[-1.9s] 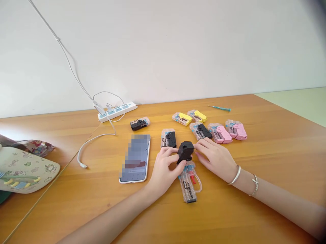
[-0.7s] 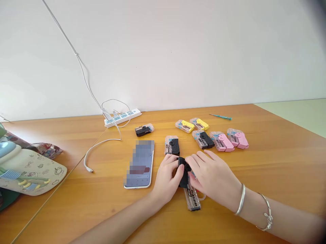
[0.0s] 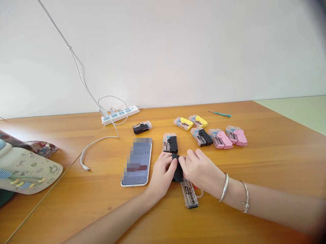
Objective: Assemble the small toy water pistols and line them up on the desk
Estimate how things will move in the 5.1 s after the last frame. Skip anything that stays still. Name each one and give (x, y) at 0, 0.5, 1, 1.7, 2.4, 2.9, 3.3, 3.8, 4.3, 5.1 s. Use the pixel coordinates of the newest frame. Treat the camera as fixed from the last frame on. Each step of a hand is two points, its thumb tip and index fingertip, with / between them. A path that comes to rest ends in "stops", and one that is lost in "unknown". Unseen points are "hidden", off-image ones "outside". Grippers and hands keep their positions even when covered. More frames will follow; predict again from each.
black pistol grip: (178, 169) (178, 169) (181, 169) (185, 169) (184, 169) (187, 174) (190, 178) (191, 181) (187, 173) (195, 176)
small black round cap: (193, 156) (193, 156) (193, 156) (193, 156) (195, 164) (197, 169) (199, 173) (200, 178) (195, 171) (202, 181)
small black round cap: hidden hidden (203, 157) (203, 158) (203, 158) (203, 158) (203, 158) (203, 158) (201, 158) (200, 166)
left hand: (176, 158)/(175, 171) (177, 157)/(183, 170) (179, 159)/(187, 170) (183, 161)/(188, 164) (183, 162)/(188, 166) (187, 166)/(188, 174) (195, 174)/(194, 176) (195, 181)/(197, 180) (191, 173)/(194, 176) (201, 182)/(201, 181)
right hand: (187, 161)/(188, 167) (203, 151)/(201, 153) (202, 159)/(198, 154) (199, 161)/(194, 160) (196, 163)/(193, 165) (198, 170)/(197, 171) (199, 174)/(199, 173) (201, 181)/(202, 183) (203, 160)/(202, 160) (202, 167)/(201, 168)

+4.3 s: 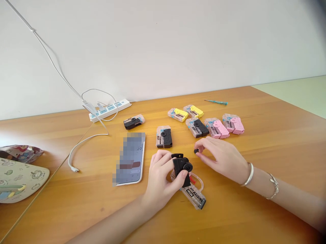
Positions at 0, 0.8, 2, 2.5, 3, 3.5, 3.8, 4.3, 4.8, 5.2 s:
black pistol grip: (181, 168) (189, 171) (192, 178) (196, 187) (194, 184) (191, 181) (194, 182) (188, 171) (206, 152) (202, 152)
clear water pistol body: (194, 192) (194, 192) (194, 192) (194, 192) (194, 192) (194, 192) (194, 192) (194, 192) (191, 186) (192, 186)
small black round cap: (188, 167) (196, 176) (199, 184) (203, 194) (202, 190) (199, 188) (202, 189) (195, 176) (208, 146) (204, 148)
small black round cap: (196, 151) (193, 161) (195, 167) (198, 173) (197, 172) (195, 170) (197, 172) (193, 162) hidden hidden
left hand: (185, 168)/(189, 170) (196, 177)/(196, 175) (195, 181)/(197, 179) (197, 189)/(200, 187) (198, 187)/(199, 184) (195, 181)/(197, 182) (199, 188)/(200, 183) (194, 176)/(194, 174) (193, 184)/(191, 167) (196, 185)/(192, 165)
right hand: (198, 153)/(197, 153) (197, 161)/(196, 162) (201, 171)/(200, 169) (200, 170)/(203, 164) (202, 171)/(200, 171) (201, 176)/(199, 172) (205, 175)/(206, 186) (193, 182)/(188, 159) (200, 146)/(202, 145) (196, 146)/(200, 143)

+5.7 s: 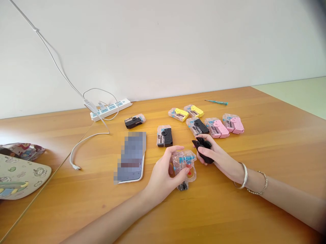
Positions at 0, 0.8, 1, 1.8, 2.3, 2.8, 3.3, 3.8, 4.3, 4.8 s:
black pistol grip: (204, 150) (192, 162) (194, 163) (195, 167) (195, 168) (194, 166) (194, 161) (195, 164) (195, 152) (188, 141)
clear water pistol body: (183, 169) (175, 161) (177, 162) (178, 167) (179, 170) (181, 168) (183, 160) (185, 162) (186, 152) (182, 140)
small black round cap: (206, 145) (186, 162) (187, 165) (188, 169) (189, 171) (188, 167) (188, 161) hidden hidden hidden
left hand: (186, 168)/(184, 151) (177, 155)/(175, 145) (178, 156)/(175, 148) (178, 159)/(178, 150) (180, 161)/(179, 152) (180, 159)/(179, 148) (182, 164)/(178, 143) (177, 155)/(178, 144) (174, 160)/(182, 158) (177, 162)/(181, 146)
right hand: (196, 146)/(196, 140) (191, 162)/(184, 152) (191, 163)/(184, 153) (192, 166)/(185, 157) (191, 166)/(184, 160) (192, 162)/(184, 154) (192, 162)/(186, 146) (195, 171)/(180, 158) (200, 156)/(190, 152) (194, 154)/(186, 141)

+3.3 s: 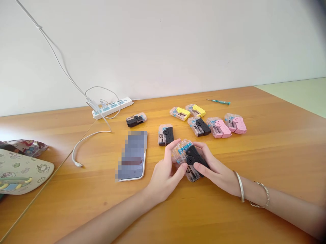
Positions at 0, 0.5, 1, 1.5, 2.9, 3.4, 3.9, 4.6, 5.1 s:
black pistol grip: (196, 160) (196, 163) (197, 151) (190, 140) (188, 131) stops
clear water pistol body: (185, 159) (186, 161) (187, 151) (183, 139) (181, 130) stops
small black round cap: (190, 160) hidden hidden hidden (184, 128) stops
black pistol grip: (169, 136) (169, 136) (169, 136) (169, 136) (188, 164) (197, 157) (195, 156) (192, 160) (192, 159)
clear water pistol body: (162, 135) (162, 135) (162, 135) (162, 135) (180, 166) (179, 165) (184, 176) (181, 171) (180, 171)
small black round cap: (166, 132) (166, 132) (166, 132) (166, 132) (182, 157) (189, 156) (191, 159) (194, 163) (195, 163)
left hand: (184, 163)/(179, 142) (178, 154)/(180, 143) (175, 159)/(184, 157) (178, 161)/(182, 145) (190, 178)/(187, 146) (191, 178)/(189, 147) (199, 191)/(199, 161) (187, 174)/(189, 147) (186, 170)/(188, 150)
right hand: (194, 162)/(188, 145) (197, 170)/(181, 157) (201, 155)/(192, 151) (195, 154)/(188, 140) (190, 176)/(185, 146) (203, 160)/(193, 142) (200, 160)/(190, 155) stops

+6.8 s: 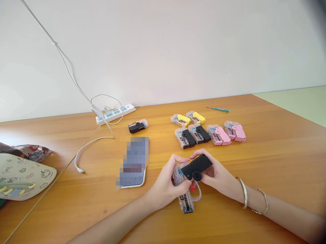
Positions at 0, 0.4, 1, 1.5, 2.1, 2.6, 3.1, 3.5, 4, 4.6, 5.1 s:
black pistol grip: (197, 167) (198, 167) (199, 167) (200, 170) (206, 156) (203, 162) (199, 167) (192, 160) (188, 159) (187, 160) (185, 161)
clear water pistol body: (184, 188) (184, 188) (184, 188) (184, 185) (184, 181) (189, 189) (192, 196) stops
small black round cap: (197, 176) (198, 176) (199, 177) (200, 180) (205, 164) (200, 170) (199, 177) (192, 170) (193, 167) (193, 167) (190, 166)
left hand: (194, 181)/(187, 167) (196, 181)/(188, 167) (193, 181)/(188, 166) (190, 186)/(190, 168) (190, 177)/(190, 161) (189, 177)/(189, 165) (187, 174)/(187, 174) (182, 166)/(182, 172) (185, 166)/(188, 175) (188, 170)/(190, 176) (184, 168)/(177, 179)
right hand: (193, 175)/(194, 161) (193, 176)/(196, 162) (193, 174)/(193, 162) (195, 177)/(192, 165) (200, 161)/(199, 152) (205, 167)/(198, 155) (204, 172)/(201, 162) (202, 164)/(201, 155) (201, 167)/(196, 165) (196, 167)/(194, 165) (194, 167)/(194, 168)

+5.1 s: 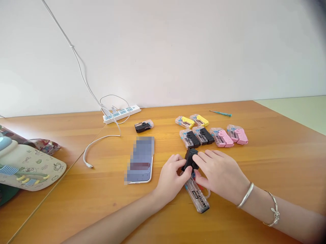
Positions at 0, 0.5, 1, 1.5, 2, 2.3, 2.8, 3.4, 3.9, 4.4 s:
black pistol grip: (191, 159) (186, 158) (186, 158) (184, 156) (182, 154) (182, 154) (186, 154) (192, 156) (191, 170) (193, 171)
small black round cap: (196, 165) hidden hidden hidden hidden hidden (193, 152) hidden hidden hidden
left hand: (189, 166)/(183, 176) (186, 161)/(180, 173) (186, 160)/(180, 173) (181, 157)/(178, 169) (180, 156)/(178, 168) (179, 157)/(177, 167) (185, 159)/(186, 170) (190, 166)/(197, 167) (193, 171)/(199, 166) (186, 164)/(199, 171)
right hand: (200, 166)/(199, 166) (194, 165)/(192, 168) (196, 164)/(193, 166) (195, 161)/(192, 163) (193, 158)/(190, 161) (191, 157)/(189, 161) (197, 152)/(197, 156) (200, 159)/(196, 160) (204, 162)/(194, 159) (203, 164)/(195, 161)

